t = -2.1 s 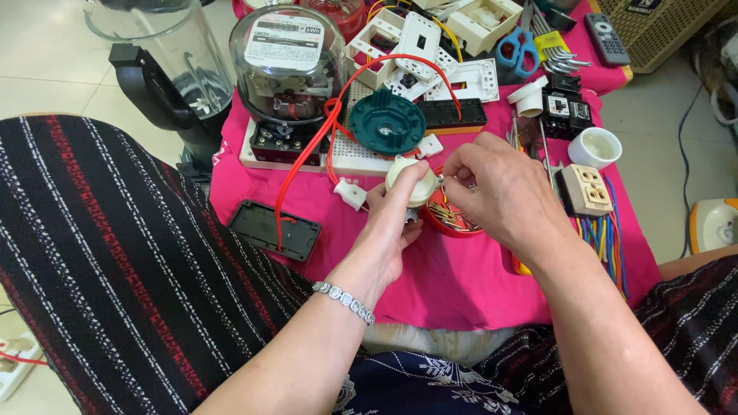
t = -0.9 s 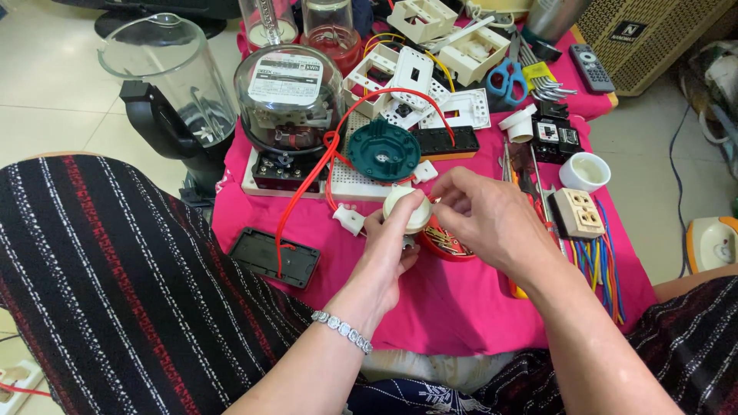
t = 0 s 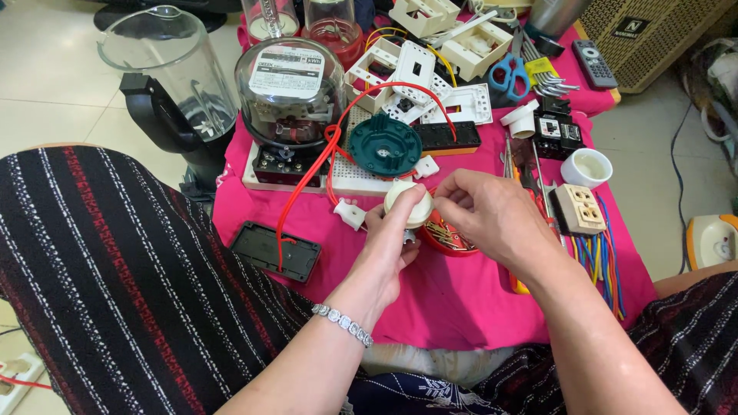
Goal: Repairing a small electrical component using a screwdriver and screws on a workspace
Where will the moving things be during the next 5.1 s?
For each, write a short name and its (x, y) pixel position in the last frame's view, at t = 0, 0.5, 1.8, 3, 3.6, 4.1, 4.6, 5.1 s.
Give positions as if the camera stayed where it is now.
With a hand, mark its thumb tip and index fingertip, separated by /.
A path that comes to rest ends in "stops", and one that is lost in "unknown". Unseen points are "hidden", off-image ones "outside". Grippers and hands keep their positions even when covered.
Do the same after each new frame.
small round motor with white plastic cap: (408, 206) (407, 206) (407, 206) (409, 207) (406, 206) (404, 203) (401, 202) (395, 198)
left hand: (424, 188)/(389, 207) (423, 188)/(389, 207) (421, 187)/(388, 207) (425, 190)/(392, 209) (423, 189)/(390, 209) (420, 186)/(388, 207) (416, 181)/(386, 204) (410, 172)/(372, 190)
right hand: (441, 209)/(441, 205) (437, 209)/(436, 206) (445, 208)/(438, 206) (443, 208)/(442, 206) (440, 207)/(439, 204) (438, 202)/(438, 202) (432, 198)/(433, 192) (421, 214)/(418, 193)

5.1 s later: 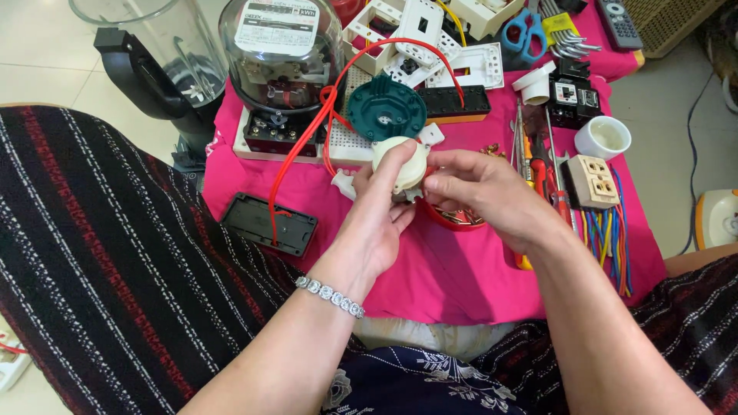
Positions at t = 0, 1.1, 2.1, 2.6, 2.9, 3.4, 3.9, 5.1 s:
left hand: (417, 135)/(375, 157) (412, 129)/(387, 160) (417, 132)/(389, 164) (418, 133)/(385, 165) (420, 134)/(385, 165) (422, 136)/(391, 165) (421, 134)/(389, 165) (426, 139)/(380, 169)
right hand: (428, 184)/(425, 161) (469, 199)/(457, 193) (448, 195)/(441, 187) (471, 189)/(465, 182) (465, 192)/(459, 186) (491, 177)/(487, 169) (481, 185)/(477, 182) (490, 202)/(471, 210)

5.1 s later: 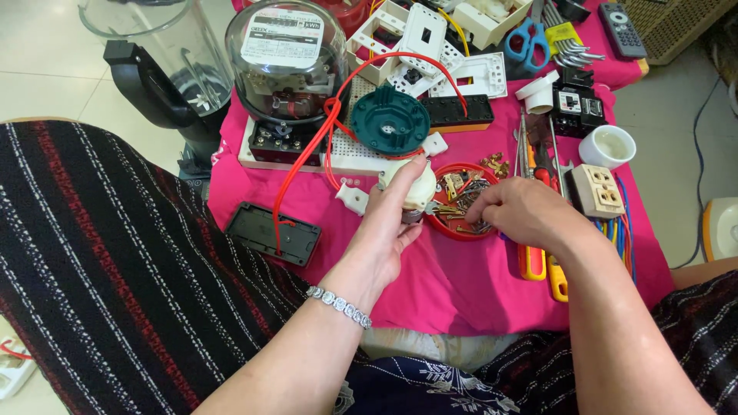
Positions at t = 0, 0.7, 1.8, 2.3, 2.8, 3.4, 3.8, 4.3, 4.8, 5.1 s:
left hand: (426, 155)/(382, 183) (414, 164)/(414, 178) (415, 165)/(414, 182) (416, 166)/(414, 181) (416, 164)/(414, 180) (431, 155)/(392, 180) stops
right hand: (491, 214)/(472, 222) (517, 195)/(498, 205) (526, 213)/(493, 224) (531, 211)/(492, 222) (534, 208)/(495, 214) (506, 200)/(472, 204) (510, 194)/(474, 201) (504, 192)/(471, 195) (494, 191)/(459, 185) (487, 190)/(456, 191)

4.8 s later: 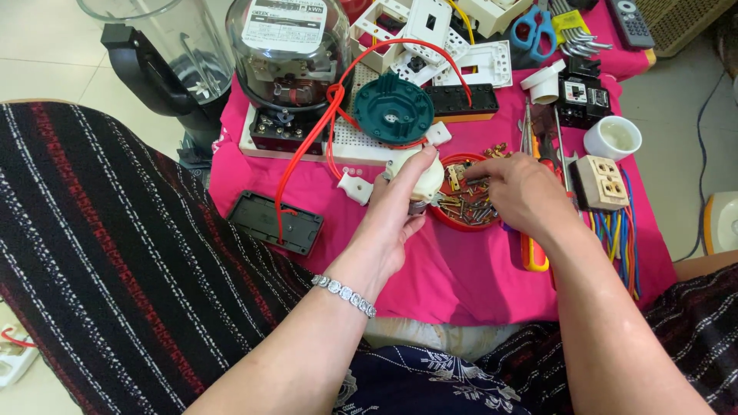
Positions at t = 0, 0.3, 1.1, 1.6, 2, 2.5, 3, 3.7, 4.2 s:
right hand: (499, 183)/(464, 177) (491, 181)/(461, 183) (488, 179)/(453, 175) (503, 182)/(466, 183) (506, 176)/(473, 168) (504, 175)/(471, 167) (514, 172)/(484, 164) (507, 182)/(478, 177) (519, 184)/(487, 178)

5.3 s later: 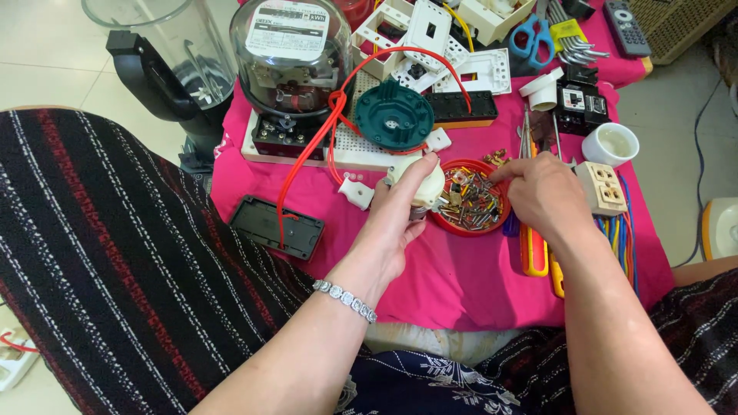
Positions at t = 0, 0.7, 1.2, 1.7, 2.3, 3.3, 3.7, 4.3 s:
small round motor with white plastic cap: (419, 184) (421, 183) (419, 183) (419, 185) (419, 186) (417, 185) (408, 183) (404, 180)
left hand: (440, 153)/(400, 175) (442, 152)/(401, 175) (440, 153)/(400, 174) (440, 154)/(396, 177) (439, 155)/(391, 179) (438, 154)/(392, 177) (422, 140)/(393, 173) (414, 140)/(393, 170)
right hand: (527, 184)/(491, 182) (527, 186)/(487, 180) (524, 189)/(482, 188) (515, 196)/(480, 190) (519, 194)/(481, 191) (502, 199)/(464, 194) (461, 196)/(452, 181) (476, 184)/(469, 180)

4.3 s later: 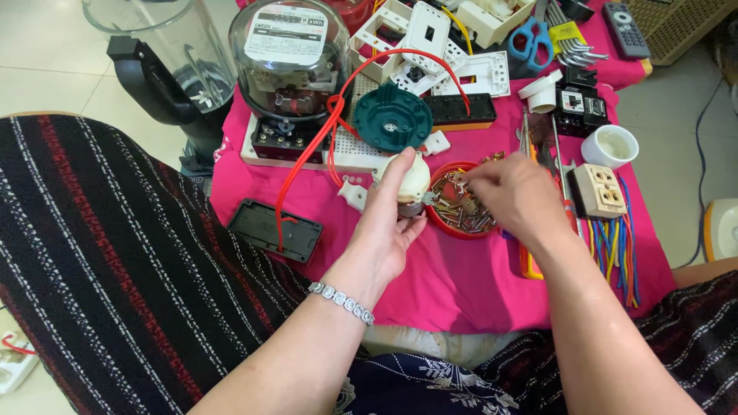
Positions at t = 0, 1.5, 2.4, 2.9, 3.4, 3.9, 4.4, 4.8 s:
small round motor with white plastic cap: (405, 182) (387, 177) stops
round red dish of screws: (464, 199) (452, 190) (449, 208) stops
left hand: (414, 142)/(393, 172) (387, 132)/(386, 175) (392, 132)/(382, 171) (393, 133)/(380, 172) stops
right hand: (477, 186)/(469, 182) (486, 172)/(481, 172) (468, 189)/(448, 192) (474, 191)/(449, 189) (483, 192)/(452, 194) (485, 194)/(454, 200) (492, 188)/(461, 194) (485, 207)/(484, 200)

